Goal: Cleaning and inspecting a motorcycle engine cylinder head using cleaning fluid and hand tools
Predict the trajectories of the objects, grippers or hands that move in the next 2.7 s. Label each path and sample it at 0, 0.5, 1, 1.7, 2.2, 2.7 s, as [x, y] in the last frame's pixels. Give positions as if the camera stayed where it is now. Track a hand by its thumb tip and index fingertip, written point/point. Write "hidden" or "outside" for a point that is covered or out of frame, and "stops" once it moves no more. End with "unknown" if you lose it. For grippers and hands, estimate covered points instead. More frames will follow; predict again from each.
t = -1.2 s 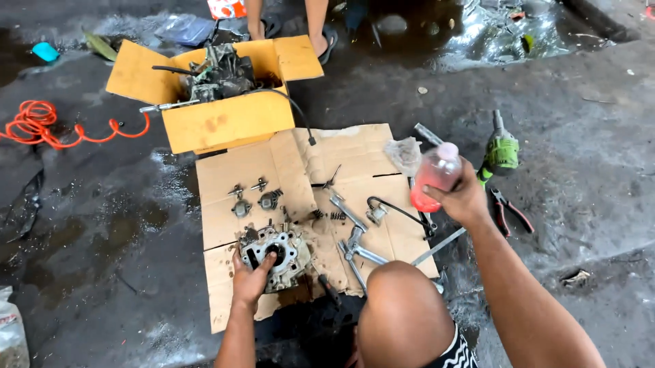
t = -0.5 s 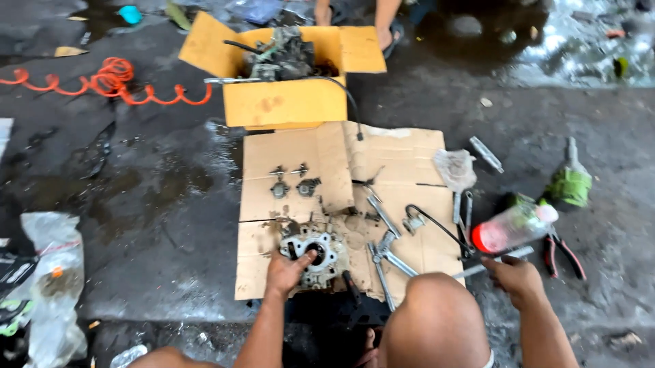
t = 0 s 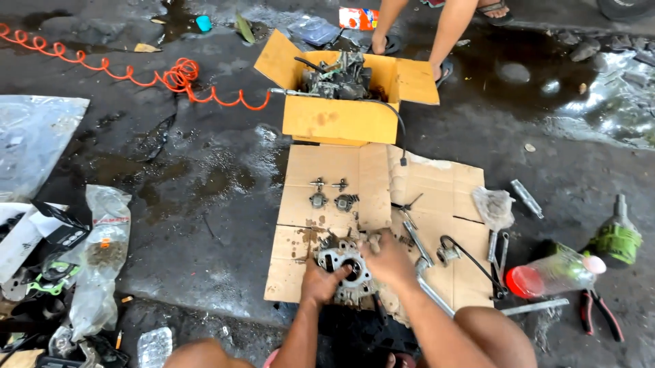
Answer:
metal engine cylinder head: [346, 271] [342, 264] [346, 263] [326, 251] [306, 240] [293, 241]
left hand: [351, 265]/[316, 259] [346, 259]/[306, 255] [350, 256]/[329, 265] [312, 240]/[276, 243] [289, 229]/[263, 233] [265, 235]/[238, 252]
right hand: [355, 244]/[381, 231] [357, 250]/[378, 254] [368, 242]/[378, 247] [351, 228]/[349, 234] [342, 222]/[360, 187] [471, 249]/[484, 231]

